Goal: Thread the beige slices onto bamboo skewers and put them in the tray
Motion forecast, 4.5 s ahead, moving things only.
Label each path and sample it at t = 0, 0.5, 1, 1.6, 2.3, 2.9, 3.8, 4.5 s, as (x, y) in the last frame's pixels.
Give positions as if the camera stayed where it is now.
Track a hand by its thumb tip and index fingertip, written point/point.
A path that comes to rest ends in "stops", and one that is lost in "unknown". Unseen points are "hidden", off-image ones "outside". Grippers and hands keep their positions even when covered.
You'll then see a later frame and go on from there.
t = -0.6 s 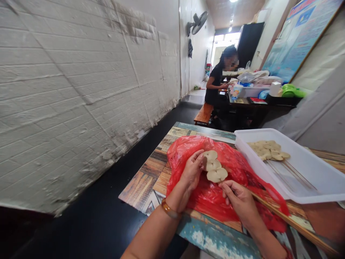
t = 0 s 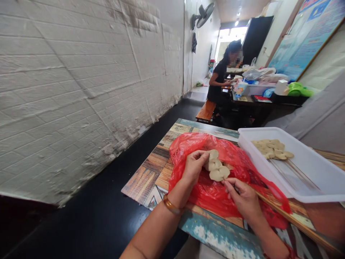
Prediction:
bamboo skewer loaded with beige slices: (217, 168) (243, 154) (235, 157) (222, 167) (217, 172) stops
left hand: (209, 154)/(210, 155) (224, 173)/(227, 171) (226, 179)/(227, 177) (208, 154)/(205, 148) (202, 150)/(202, 152) (203, 151)/(204, 151) (207, 152)/(204, 155) (207, 152)/(202, 155)
right hand: (225, 183)/(223, 185) (251, 174)/(247, 173) (246, 175)/(241, 178) (235, 183)/(232, 186) (231, 187)/(228, 191) stops

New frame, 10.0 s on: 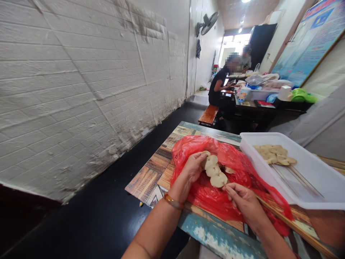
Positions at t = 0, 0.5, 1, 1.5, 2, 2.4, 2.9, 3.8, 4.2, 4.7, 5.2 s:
bamboo skewer loaded with beige slices: (214, 171) (212, 170) (211, 171) (211, 171) (211, 171) (211, 171) (212, 172) (215, 169) (215, 168) (225, 159) (295, 143)
small beige slice: (206, 154) (203, 155) (203, 156) (204, 156) (204, 156) (204, 156) (204, 156) (207, 154) (205, 154) (216, 144) (285, 129)
left hand: (208, 154)/(210, 156) (201, 148)/(206, 153) (207, 153)/(206, 157) (207, 154)/(208, 157) (207, 154)/(208, 158) (208, 155)/(208, 158) (208, 155)/(209, 159) (213, 157)/(212, 158) (214, 157)/(208, 159) (210, 150)/(211, 150) (214, 152)/(213, 152)
right hand: (226, 187)/(224, 191) (225, 189)/(223, 192) (225, 190)/(222, 195) (225, 189)/(223, 195) (225, 189)/(222, 195) (225, 189)/(222, 195) (224, 189)/(223, 195) (226, 186)/(223, 190) (228, 186)/(224, 189) (241, 179)/(236, 180) (315, 161)/(307, 163)

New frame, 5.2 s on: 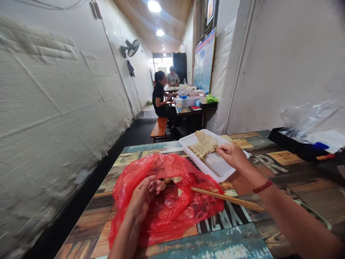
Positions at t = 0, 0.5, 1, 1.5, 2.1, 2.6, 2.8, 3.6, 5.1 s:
bamboo skewer loaded with beige slices: (207, 142) (205, 147) (206, 147) (205, 149) (205, 149) hidden hidden hidden hidden
bundle of bamboo skewers: (228, 199) (228, 199) (228, 199) (228, 199) (229, 202) (228, 202) (216, 204) (206, 214) (240, 215)
left hand: (152, 179)/(155, 178) (151, 179)/(154, 178) (151, 179)/(154, 177) (152, 182)/(154, 180) (154, 186)/(159, 184) (156, 187)/(161, 188) (160, 190)/(164, 191) (166, 194)/(165, 200) (156, 186)/(158, 191)
right hand: (219, 150)/(217, 153) (208, 157)/(209, 154) (208, 160)/(209, 156) (217, 155)/(215, 157) (214, 201)/(208, 195) (212, 202)/(210, 192) (201, 203)/(200, 194) (191, 210)/(191, 201) (194, 174)/(187, 167)

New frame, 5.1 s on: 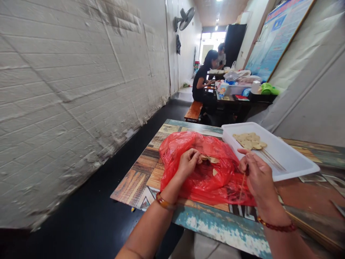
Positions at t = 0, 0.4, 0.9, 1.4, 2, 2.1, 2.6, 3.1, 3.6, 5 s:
single bamboo skewer: (243, 181) (230, 176) (232, 175) (230, 173) (218, 170) (218, 170) (212, 172) stops
right hand: (247, 155)/(236, 147) (226, 166)/(218, 162) (228, 164)/(220, 161) (228, 166)/(221, 162) (219, 172)/(213, 168) (219, 173)/(212, 166) (213, 175)/(207, 169) stops

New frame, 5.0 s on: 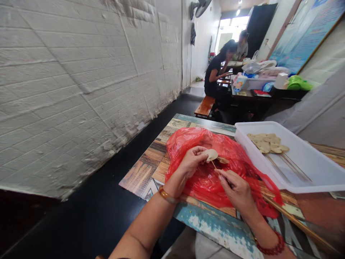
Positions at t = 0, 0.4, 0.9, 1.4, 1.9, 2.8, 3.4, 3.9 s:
single bamboo skewer: (218, 172) (218, 173) (218, 172) (219, 171) (220, 173) (217, 173) (219, 174) (232, 172)
round beige slice: (210, 155) (211, 156) (213, 157) (213, 157) (215, 158) (211, 155) (216, 159) (225, 155)
left hand: (211, 155)/(209, 152) (211, 155)/(209, 153) (213, 157)/(210, 155) (212, 156)/(210, 155) (215, 158)/(210, 159) (209, 153)/(212, 156) (215, 157)/(216, 164) (204, 150)/(205, 151)
right hand: (221, 177)/(214, 171) (221, 177)/(214, 172) (221, 176)/(215, 170) (221, 175)/(215, 170) (221, 174)/(216, 172) (218, 175)/(215, 177) (220, 174)/(216, 177) (231, 170)/(227, 169)

